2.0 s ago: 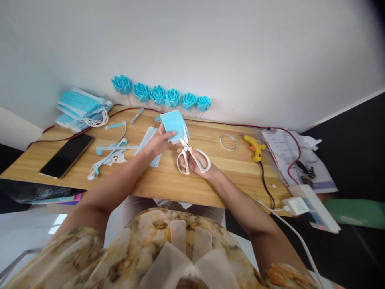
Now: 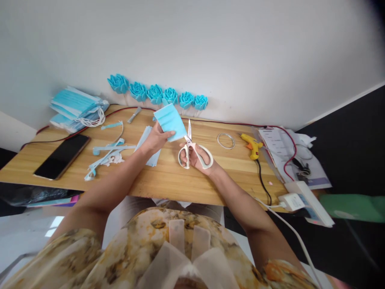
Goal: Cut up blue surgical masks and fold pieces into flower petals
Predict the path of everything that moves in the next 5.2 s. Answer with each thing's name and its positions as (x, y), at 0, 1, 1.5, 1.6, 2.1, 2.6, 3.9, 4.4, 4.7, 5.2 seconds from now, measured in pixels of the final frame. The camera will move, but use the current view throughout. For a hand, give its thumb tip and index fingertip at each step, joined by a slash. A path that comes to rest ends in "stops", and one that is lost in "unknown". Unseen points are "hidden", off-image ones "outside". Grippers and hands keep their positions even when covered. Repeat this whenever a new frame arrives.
left hand: (177, 132)/(171, 118) (178, 134)/(175, 121) (177, 133)/(174, 118) (177, 133)/(174, 119) (171, 125)/(171, 115) (173, 127)/(167, 116) (175, 128)/(169, 117) (174, 128)/(169, 117) (172, 125)/(169, 117) (163, 118)/(164, 120)
right hand: (192, 143)/(182, 147) (194, 142)/(184, 148) (194, 142)/(184, 149) (196, 143)/(184, 149) (195, 143)/(183, 147) (193, 144)/(179, 150) (194, 141)/(180, 147) (193, 141)/(179, 147) (194, 144)/(181, 147) (179, 156)/(180, 150)

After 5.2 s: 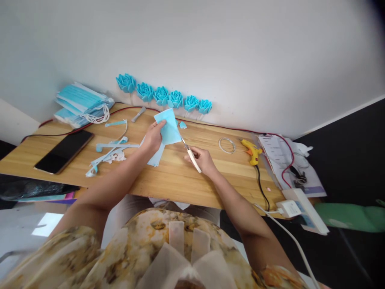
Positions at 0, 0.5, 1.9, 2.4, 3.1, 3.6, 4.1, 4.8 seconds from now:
folded blue mask piece: (168, 127) (166, 126) hidden (157, 121) (157, 121) (162, 125) (169, 128) (174, 125)
right hand: (182, 157)/(183, 151) (184, 157)/(173, 157) (190, 150)/(174, 157) (189, 150)/(174, 160) (192, 153)/(173, 160) (191, 153)/(172, 157) (191, 152)/(172, 156) (198, 146)/(182, 151)

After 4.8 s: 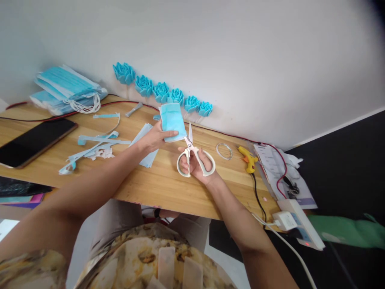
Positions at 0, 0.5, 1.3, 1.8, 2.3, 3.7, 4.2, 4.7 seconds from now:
folded blue mask piece: (173, 122) (172, 122) (175, 127) (175, 127) (174, 127) (172, 127) (171, 128) (170, 129)
left hand: (181, 133)/(179, 122) (180, 134)/(178, 126) (183, 141)/(182, 132) (183, 140)/(184, 129) (183, 141)/(186, 129) (175, 119)/(175, 122) unknown
right hand: (198, 147)/(179, 151) (197, 147)/(179, 151) (200, 143)/(181, 152) (202, 141)/(185, 154) (199, 141)/(183, 154) (195, 149)/(179, 151) (191, 151)/(173, 154) (194, 149)/(174, 155)

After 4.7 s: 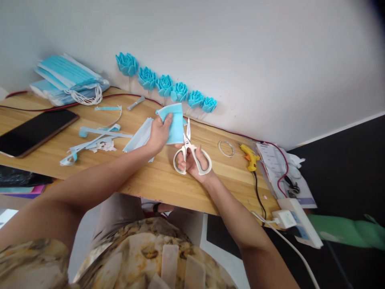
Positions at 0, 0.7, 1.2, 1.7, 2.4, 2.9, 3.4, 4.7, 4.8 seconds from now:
folded blue mask piece: (173, 124) (172, 124) (172, 123) (172, 122) (171, 121) (162, 112) (164, 115) stops
left hand: (173, 111)/(171, 124) (171, 113)/(171, 122) (170, 112)/(171, 120) (175, 108)/(174, 118) (178, 110)/(175, 116) (167, 102)/(164, 108) (167, 105)/(168, 110) (169, 103)/(168, 111) (168, 102)/(168, 111)
right hand: (198, 144)/(176, 150) (197, 144)/(178, 151) (194, 145)/(176, 149) (196, 141)/(176, 147) (198, 138)/(176, 147) (197, 136)/(174, 145) (199, 142)/(176, 148) stops

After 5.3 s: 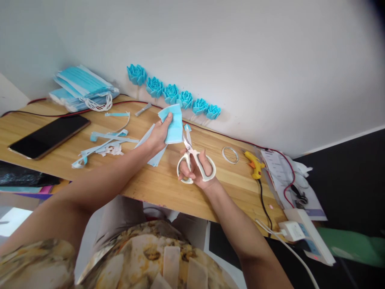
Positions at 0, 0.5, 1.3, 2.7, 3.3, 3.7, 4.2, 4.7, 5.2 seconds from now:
folded blue mask piece: (173, 124) (172, 124) (174, 126) (179, 122) (180, 125) (175, 122) (179, 127) stops
left hand: (173, 110)/(174, 120) (173, 111)/(175, 121) (176, 113)/(177, 124) (189, 130)/(187, 123) (189, 132)/(187, 124) (187, 130)/(185, 122) (188, 137)/(186, 128) (189, 139)/(187, 132) (188, 131)/(188, 130)
right hand: (202, 146)/(178, 155) (202, 148)/(176, 154) (202, 149)/(175, 152) (206, 142)/(181, 147) (206, 143)/(181, 149) (207, 143)/(182, 151) (208, 143)/(182, 151) (205, 143)/(181, 149) (207, 143)/(183, 147)

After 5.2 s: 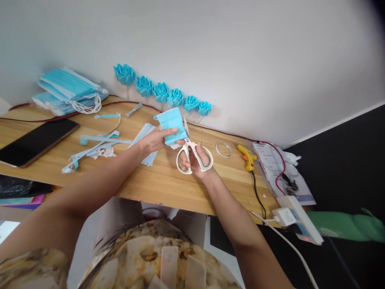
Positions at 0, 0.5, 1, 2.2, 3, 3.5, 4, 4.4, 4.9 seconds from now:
white-handled scissors: (191, 149) (187, 150) (187, 150) (181, 154) (185, 152) stops
left hand: (179, 128)/(180, 127) (176, 120)/(175, 121) (174, 115)/(176, 121) (170, 114)/(167, 125) (177, 124)/(176, 121) (178, 127)/(175, 119) (178, 129)/(175, 122) (179, 130)/(176, 122) (181, 136)/(179, 127)
right hand: (198, 138)/(176, 144) (193, 145)/(174, 146) (189, 146)/(173, 146) (187, 149)/(173, 153) (191, 145)/(176, 150) stops

